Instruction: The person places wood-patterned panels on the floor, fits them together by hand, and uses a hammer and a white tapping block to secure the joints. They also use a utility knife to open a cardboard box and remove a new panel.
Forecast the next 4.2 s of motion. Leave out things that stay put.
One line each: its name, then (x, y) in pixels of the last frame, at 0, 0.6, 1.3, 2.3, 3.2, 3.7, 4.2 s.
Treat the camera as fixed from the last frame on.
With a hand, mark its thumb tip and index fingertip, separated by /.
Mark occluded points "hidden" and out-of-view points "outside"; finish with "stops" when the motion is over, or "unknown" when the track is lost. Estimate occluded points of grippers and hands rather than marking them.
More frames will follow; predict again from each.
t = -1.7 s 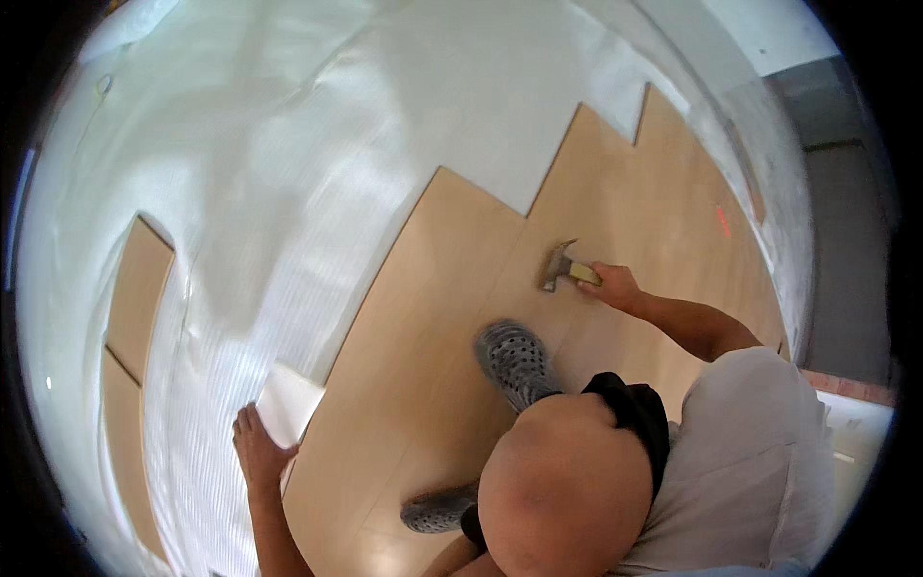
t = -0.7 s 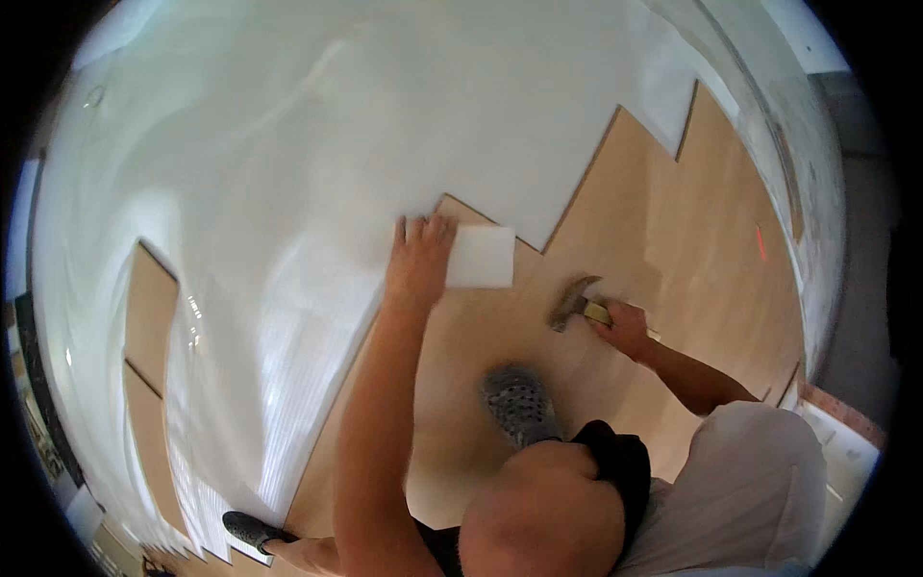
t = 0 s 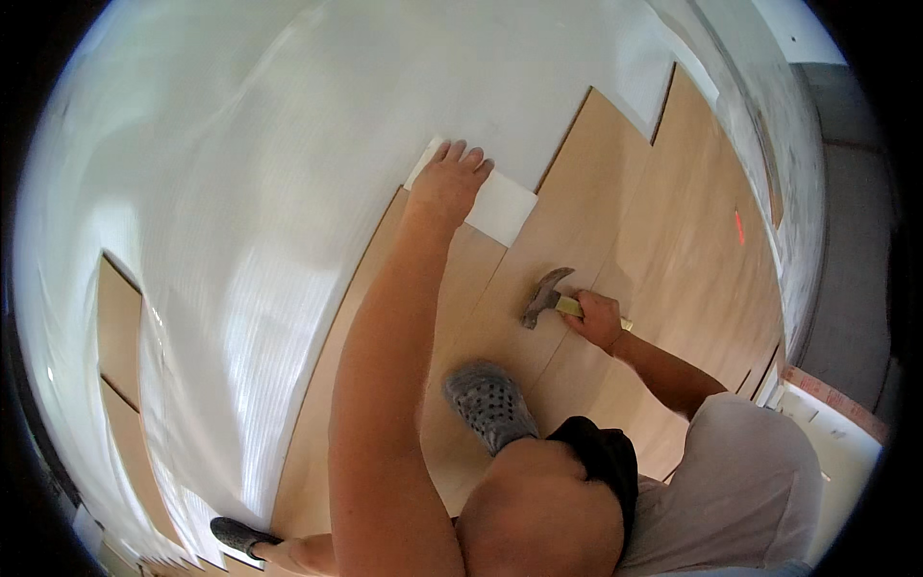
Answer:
claw hammer with yellow handle: (557, 300) (540, 132) (546, 102) (536, 83) (493, 102) (469, 98) (368, 267)
white tapping block: (483, 198) (455, 195) stops
left hand: (458, 193)/(488, 158) (489, 287)/(466, 208) (492, 210)/(480, 172) (489, 200)/(479, 162) (388, 380)/(357, 347) outside (481, 565)/(499, 565)
right hand: (565, 315)/(575, 297) (559, 153)/(564, 133) (563, 115)/(559, 109) (553, 94)/(549, 86) (494, 130)/(498, 119) (469, 134)/(476, 109) (403, 314)/(397, 280)

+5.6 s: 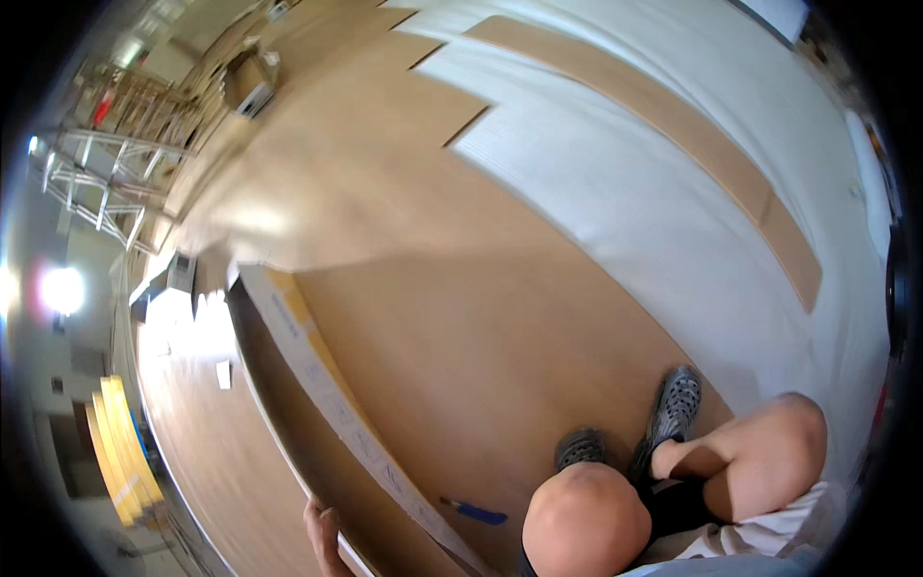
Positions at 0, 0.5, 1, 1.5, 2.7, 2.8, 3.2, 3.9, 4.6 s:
wood-patterned floor panel: (224, 462) (357, 476) hidden outside (612, 271) (610, 271) (607, 273) (622, 297) (670, 300)
left hand: (335, 509)/(336, 499) (287, 479)/(282, 477) (73, 463)/(75, 447) unknown
right hand: (693, 447)/(698, 449) (700, 437)/(704, 444) (675, 375)/(676, 388) (724, 168)/(716, 177) (737, 305)/(734, 327) (735, 302)/(733, 324) (737, 299)/(735, 320) (716, 294)/(718, 317) (703, 292)/(702, 322)

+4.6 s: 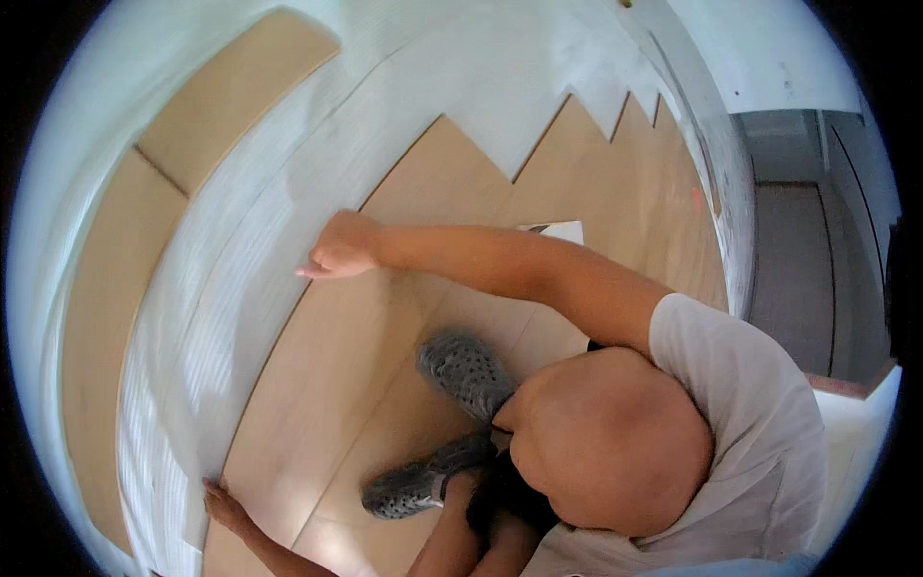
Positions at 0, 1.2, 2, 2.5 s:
wood-patterned floor panel: (332, 353) (373, 328) (320, 394) (297, 435)
left hand: (206, 478)/(206, 479) (284, 342)/(285, 359) (223, 443)/(241, 452) (209, 478)/(227, 483)
right hand: (307, 274)/(350, 261) (449, 97)/(447, 88) (378, 146)/(408, 145) (328, 193)/(363, 195)

